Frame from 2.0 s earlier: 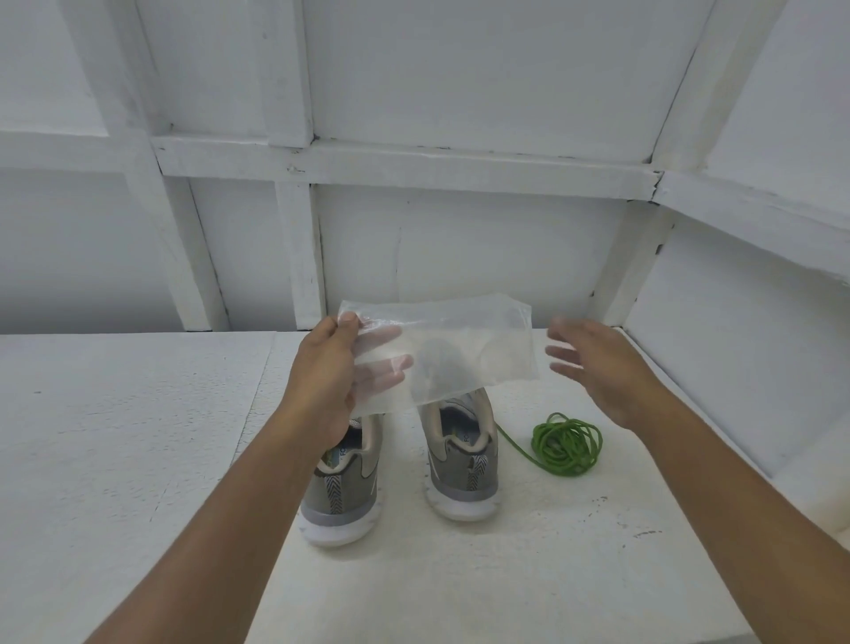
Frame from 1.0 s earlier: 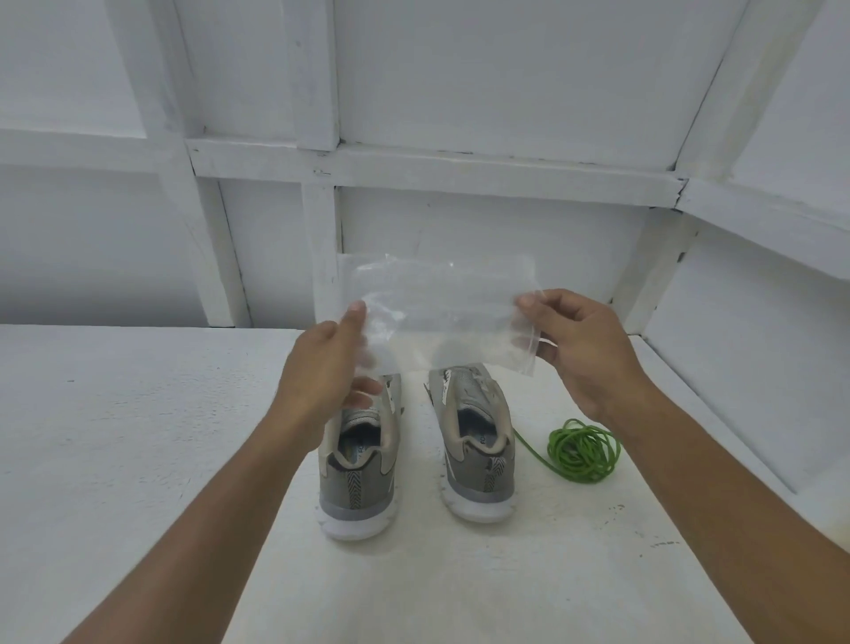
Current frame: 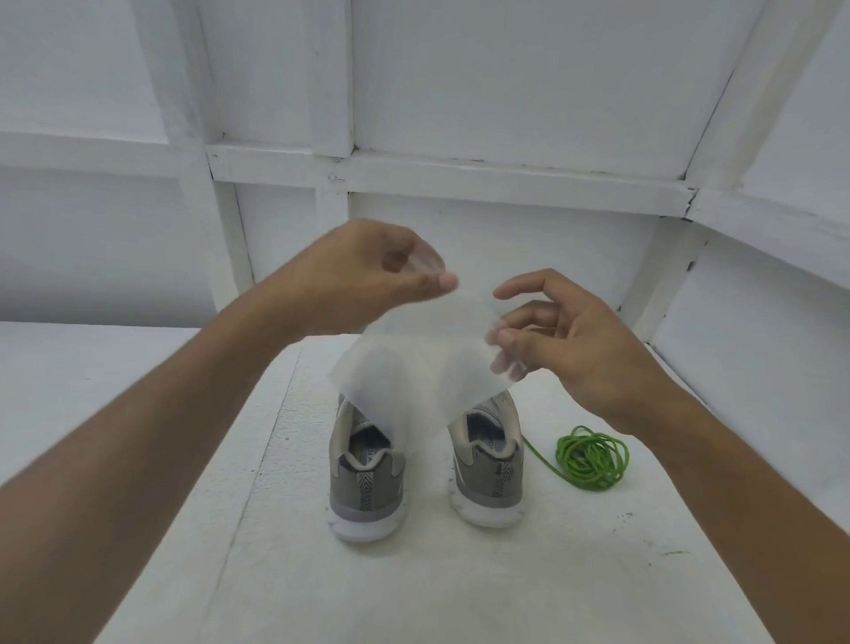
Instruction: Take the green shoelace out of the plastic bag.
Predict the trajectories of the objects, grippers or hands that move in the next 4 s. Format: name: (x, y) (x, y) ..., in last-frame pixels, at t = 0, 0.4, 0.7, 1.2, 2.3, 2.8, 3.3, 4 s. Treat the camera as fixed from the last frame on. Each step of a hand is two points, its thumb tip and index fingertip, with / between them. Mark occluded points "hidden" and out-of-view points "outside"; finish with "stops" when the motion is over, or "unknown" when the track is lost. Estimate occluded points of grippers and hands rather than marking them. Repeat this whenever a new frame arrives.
clear plastic bag: (422, 359) (427, 348) (423, 352) (434, 336) (561, 283) (583, 336) (582, 360) (579, 357)
left hand: (461, 278)/(449, 265) (453, 281)/(429, 292) (487, 284)/(467, 287) (468, 269)/(447, 277) (489, 307)/(457, 310) (523, 360)/(502, 334) (518, 373)/(521, 369) (519, 375)/(516, 371)
right hand: (498, 333)/(496, 299) (498, 315)/(501, 283) (477, 304)/(487, 326) (512, 311)/(514, 329) (629, 296)/(626, 300) (626, 354)/(630, 358) (614, 382)/(624, 385) (624, 386)/(627, 384)

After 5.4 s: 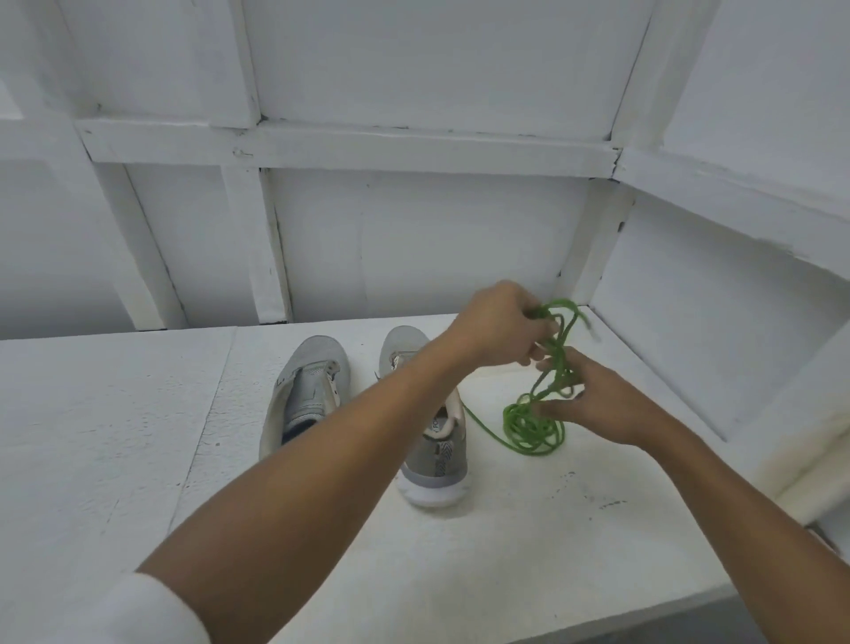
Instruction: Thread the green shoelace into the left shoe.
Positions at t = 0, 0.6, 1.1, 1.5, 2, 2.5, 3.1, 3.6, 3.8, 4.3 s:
green shoelace: (556, 356) (459, 258) (364, 299) (362, 354) (360, 373) (358, 386) (368, 391) (369, 387) (365, 410) (369, 417)
left hand: (552, 322)/(544, 338) (407, 248)/(417, 258) (333, 292)/(348, 309) (335, 309)/(344, 319) (339, 316)/(338, 341) (335, 321)/(330, 346) (353, 334)/(340, 362) (360, 339)/(339, 318) (312, 330)/(315, 334) (320, 365)/(322, 363)
right hand: (530, 408)/(532, 359) (497, 251)/(495, 254) (366, 263)/(374, 272) (381, 373)/(377, 356) (401, 379)/(384, 378) (404, 378)/(402, 388) (370, 296)/(378, 326) (352, 279)/(350, 282) (355, 319)/(345, 321) (349, 356)/(341, 362)

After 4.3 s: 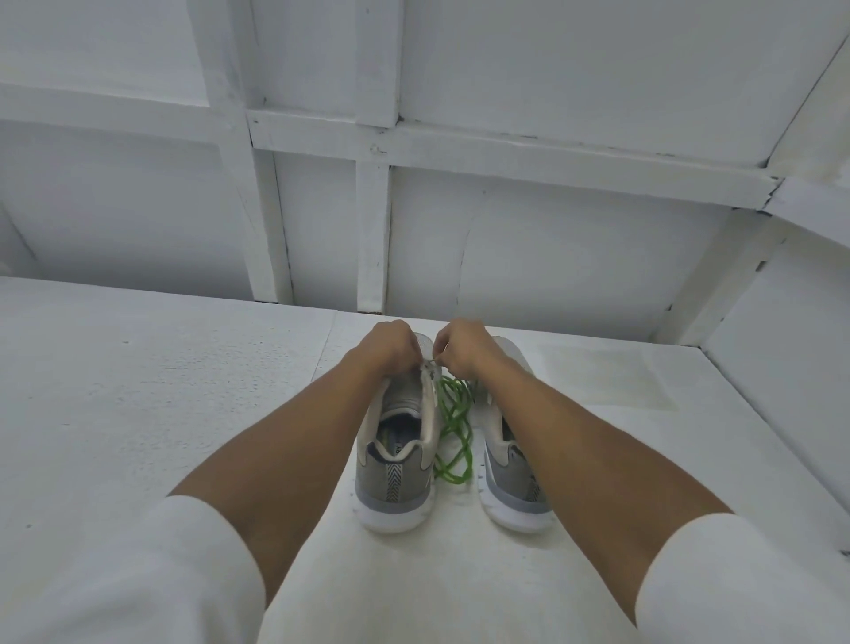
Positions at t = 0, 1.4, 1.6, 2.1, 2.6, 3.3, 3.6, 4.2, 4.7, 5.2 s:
green shoelace: (454, 422) (454, 419) (454, 412) (453, 411) (454, 419) (455, 427) (457, 434) (457, 443) (456, 446) (407, 362)
left hand: (416, 361)/(416, 359) (399, 340)/(396, 345) (372, 316)/(371, 322) (396, 318)/(391, 328) (397, 360)/(385, 370) (385, 364)/(383, 368) (383, 362)/(382, 369) (386, 360)/(383, 366) (388, 361)/(381, 372) (337, 318)/(340, 314)
right hand: (446, 358)/(437, 362) (449, 364)/(440, 362) (453, 363)/(441, 367) (407, 334)/(405, 338) (412, 358)/(407, 361) (409, 367)/(407, 368) (408, 369)/(405, 369) (411, 372)/(401, 371) (403, 366)/(400, 368) (438, 383)/(451, 361)

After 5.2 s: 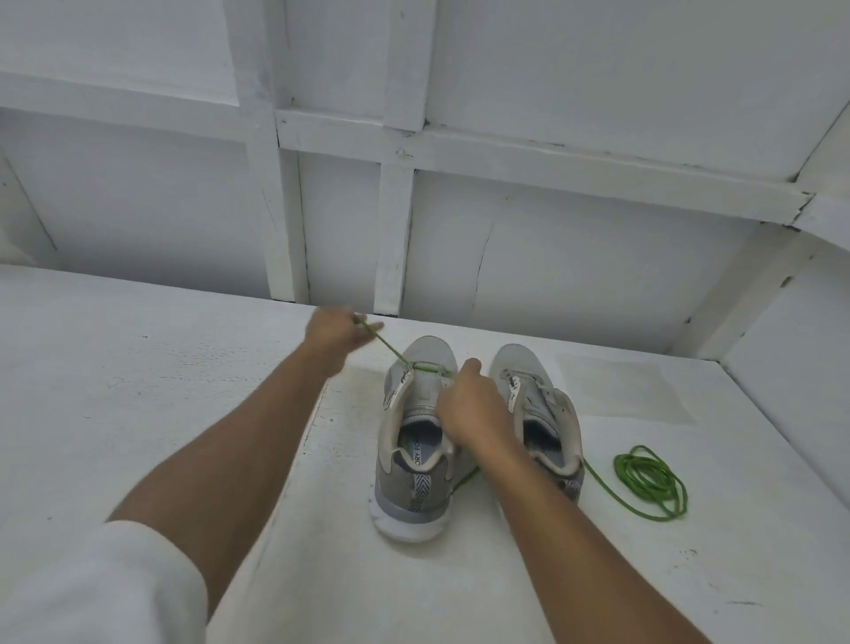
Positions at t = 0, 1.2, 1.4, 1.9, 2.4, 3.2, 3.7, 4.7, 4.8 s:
green shoelace: (425, 367) (434, 366) (434, 366) (435, 367) (427, 367) (446, 362) (449, 363) (430, 370) (435, 369)
left hand: (357, 320)/(360, 316) (393, 369)/(390, 356) (358, 332)/(358, 323) (421, 352)/(387, 380) (407, 361)/(393, 361) (407, 364)/(404, 363) stops
right hand: (458, 389)/(471, 368) (467, 390)/(473, 384) (469, 391)/(475, 385) (465, 390)/(469, 378) (452, 352)/(450, 346) (490, 343)/(480, 335) (498, 339)/(483, 330) (455, 370)/(435, 364) (462, 364)/(453, 363)

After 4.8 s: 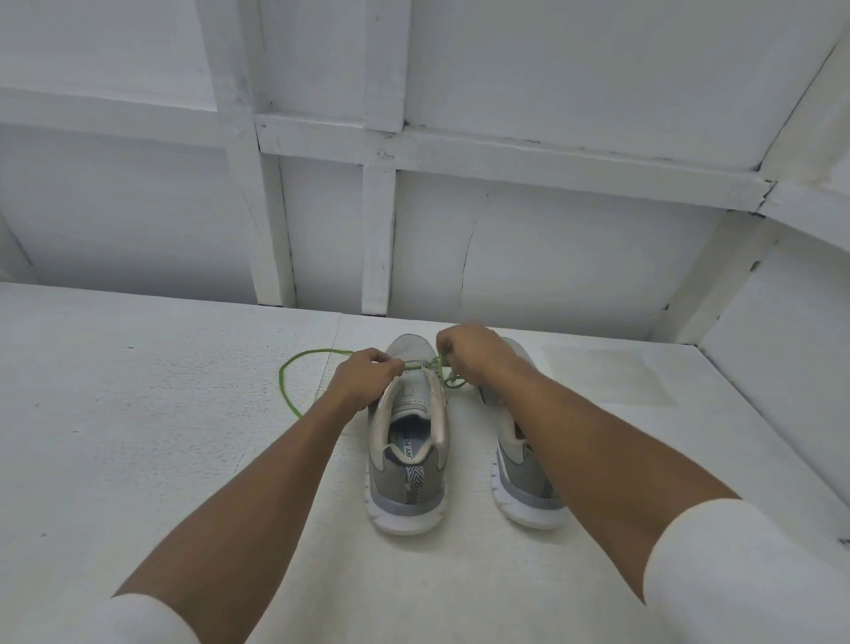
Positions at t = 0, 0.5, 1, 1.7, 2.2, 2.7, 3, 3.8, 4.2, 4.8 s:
green shoelace: (426, 365) (437, 366) (414, 367) (418, 366) (412, 363) (413, 364) (414, 364) (414, 364) (410, 363) (376, 362)
left hand: (399, 361)/(395, 361) (395, 358)/(394, 364) (372, 362)/(363, 366) (366, 352)/(355, 358) (354, 364)/(360, 366) (388, 352)/(386, 365) (384, 357)/(376, 371) (377, 360)/(372, 375) (364, 348)/(364, 359) (316, 295)/(316, 307)
right hand: (452, 359)/(443, 359) (484, 337)/(488, 332) (445, 373)/(443, 383) (434, 365)/(424, 358) (444, 369)/(434, 362) (437, 359)/(429, 361) (445, 364)/(443, 361) (438, 365)/(446, 374) (438, 371)/(441, 383) (438, 370)/(439, 379)

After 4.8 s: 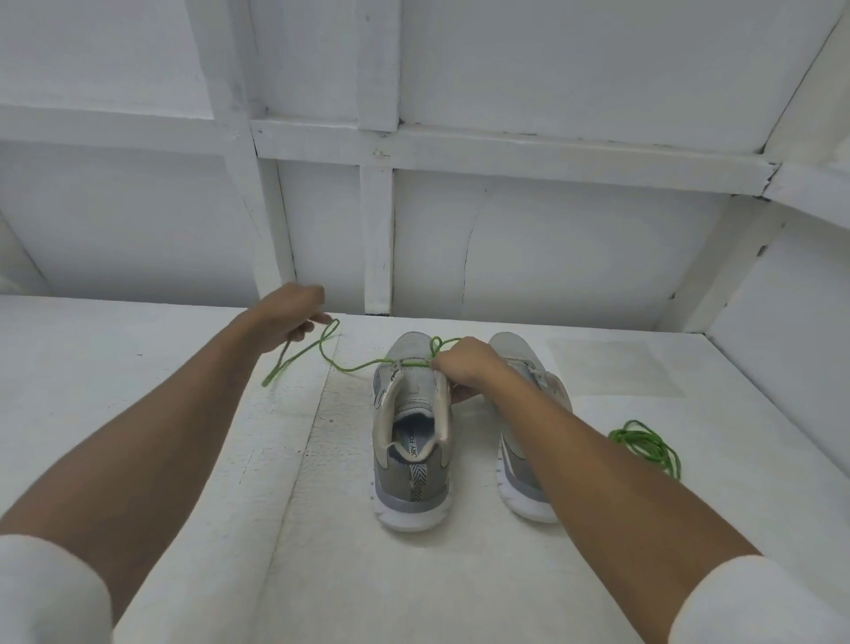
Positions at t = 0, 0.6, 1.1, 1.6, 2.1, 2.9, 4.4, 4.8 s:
green shoelace: (379, 361) (427, 362) (433, 360) (443, 345) (420, 361) (420, 361) (431, 366) (432, 368)
left hand: (317, 297)/(318, 309) (410, 366)/(396, 360) (409, 367)/(395, 360) (410, 364)/(396, 362) (371, 353)/(380, 360) (381, 365)/(389, 365) (423, 368)/(423, 366) (428, 371)/(425, 368)
right hand: (441, 367)/(441, 376) (468, 352)/(455, 351) (449, 346)/(437, 320) (528, 225)/(522, 231) (475, 388)/(475, 378) (473, 357)/(478, 358) (452, 376)/(443, 374) (453, 375)/(443, 375)

